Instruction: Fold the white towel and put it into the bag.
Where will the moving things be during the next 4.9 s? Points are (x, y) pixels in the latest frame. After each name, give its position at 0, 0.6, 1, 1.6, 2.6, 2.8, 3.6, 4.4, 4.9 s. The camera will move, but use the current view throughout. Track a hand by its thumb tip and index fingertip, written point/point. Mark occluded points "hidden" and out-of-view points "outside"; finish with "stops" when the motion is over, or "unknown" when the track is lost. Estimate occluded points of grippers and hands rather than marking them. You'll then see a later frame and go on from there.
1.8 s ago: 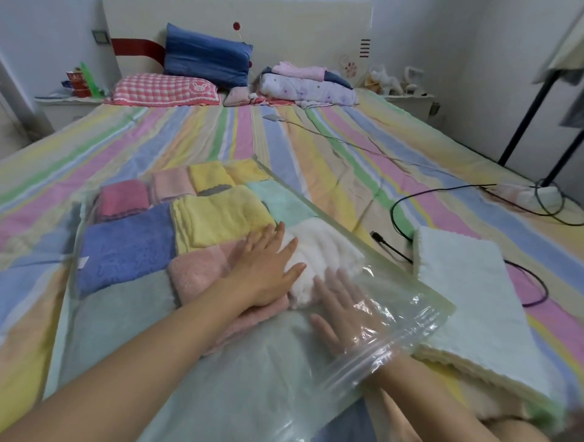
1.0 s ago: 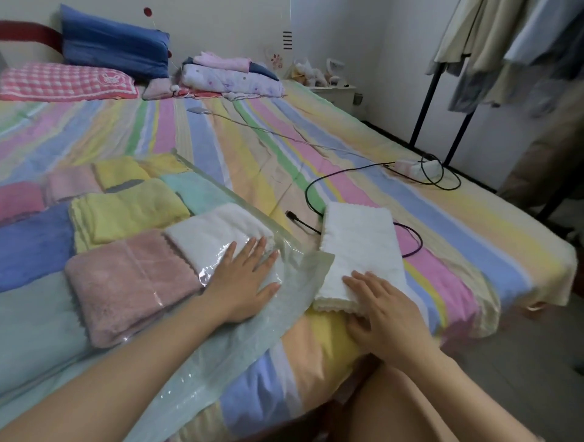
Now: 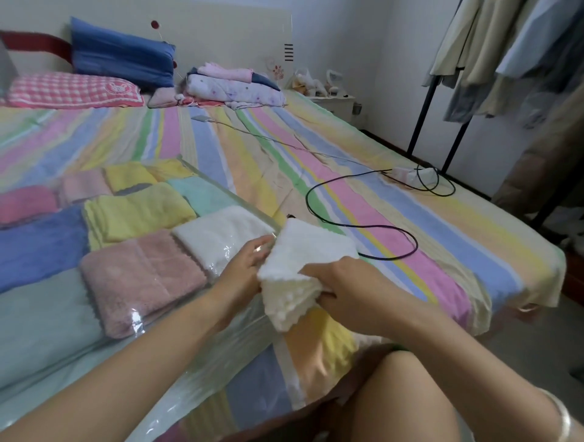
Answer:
white towel with scalloped edge: (299, 266) (335, 290) (340, 254) (243, 258) (224, 314) (231, 319) (190, 332) (157, 343) (208, 328)
left hand: (276, 256)/(282, 242) (310, 303)/(318, 268) (308, 259)/(307, 247) (234, 287)/(238, 276) (185, 311)/(165, 313) (204, 320)/(171, 303) (158, 331)/(172, 331) (120, 340)/(128, 323) (125, 342)/(106, 334)
right hand: (313, 290)/(304, 291) (329, 287)/(326, 288) (333, 233)/(334, 237) (272, 258)/(259, 253) (207, 282)/(210, 266) (211, 293)/(217, 266) (211, 298)/(200, 307) (192, 311)/(160, 338) (221, 310)/(220, 312)

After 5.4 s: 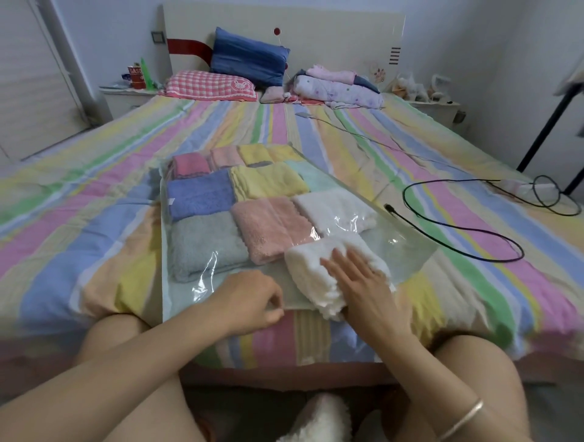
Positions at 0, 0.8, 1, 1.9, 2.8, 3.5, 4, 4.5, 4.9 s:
white towel with scalloped edge: (327, 272) (311, 265) (282, 257) (231, 236) (215, 232) (203, 231) (198, 212) (191, 196) (184, 193)
clear vacuum compression bag: (272, 228) (278, 216) (273, 216) (270, 219) (281, 225) (283, 230) (286, 232) (266, 214) (256, 207)
left hand: (286, 307)/(284, 299) (271, 232)/(275, 238) (267, 215)/(268, 220) (239, 221)/(249, 239) (179, 236)/(176, 259) (170, 230)/(172, 246) (200, 187)/(191, 189) (175, 178)/(182, 189) (143, 246)/(144, 256)
right hand: (347, 313)/(325, 264) (325, 279)/(320, 251) (296, 276)/(289, 254) (238, 259)/(237, 251) (221, 198)/(216, 206) (200, 209)/(198, 202) (199, 216)/(198, 199) (179, 195)/(185, 182) (177, 199)/(182, 178)

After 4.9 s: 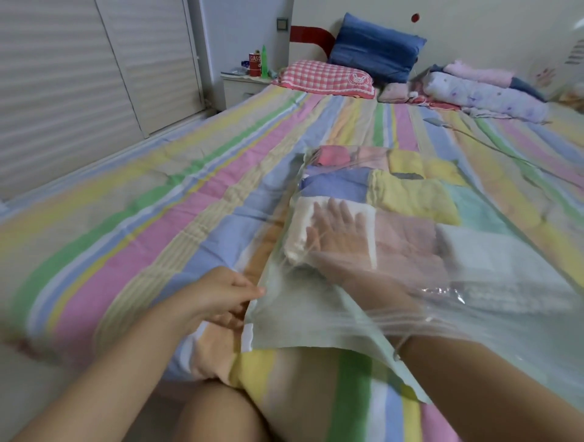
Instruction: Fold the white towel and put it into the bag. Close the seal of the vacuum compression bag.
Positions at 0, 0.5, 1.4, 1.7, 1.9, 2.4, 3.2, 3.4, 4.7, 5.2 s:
clear vacuum compression bag: (401, 255) (407, 267) (399, 268) (396, 269) (395, 268) (392, 269) (395, 270) (395, 270) (408, 276) (411, 278)
left hand: (265, 290)/(262, 301) (255, 314)/(239, 323) (242, 326)/(222, 349) (238, 323)/(225, 349) (240, 322)/(226, 343) (233, 325)/(236, 351) (247, 324)/(224, 363) (243, 330)/(227, 362) (298, 334)/(302, 363) (292, 339)/(284, 374)
right hand: (309, 230)/(317, 201) (307, 369)/(290, 343) (277, 312)/(278, 311) (247, 347)/(232, 387) (229, 342)/(210, 375) (236, 329)/(216, 369) (246, 331)/(220, 364) (240, 333)/(221, 353) (299, 353)/(286, 378) (362, 364)/(379, 417)

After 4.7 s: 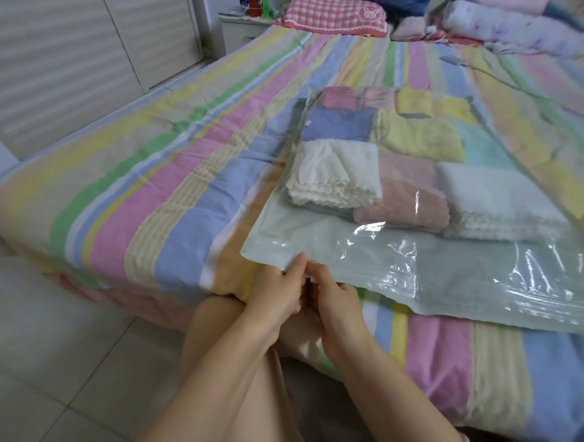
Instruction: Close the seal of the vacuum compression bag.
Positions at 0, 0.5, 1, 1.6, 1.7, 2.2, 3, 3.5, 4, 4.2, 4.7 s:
clear vacuum compression bag: (403, 196) (406, 198) (415, 201) (414, 199) (416, 200) (417, 202) (420, 202) (429, 205) (442, 208) stops
left hand: (302, 254)/(305, 274) (297, 258)/(289, 283) (315, 249)/(323, 295) (397, 282)/(413, 309) (394, 284)/(407, 308) (388, 285)/(386, 313) (482, 304)/(507, 315) (484, 302)/(491, 333) (581, 321)/outside (573, 325)/outside (556, 325)/(565, 355)
right hand: (302, 265)/(291, 284) (359, 276)/(370, 309) (412, 282)/(439, 310) (404, 287)/(403, 314) (414, 288)/(427, 317) (485, 301)/(518, 329) (500, 306)/(504, 322) outside (580, 324)/outside outside outside

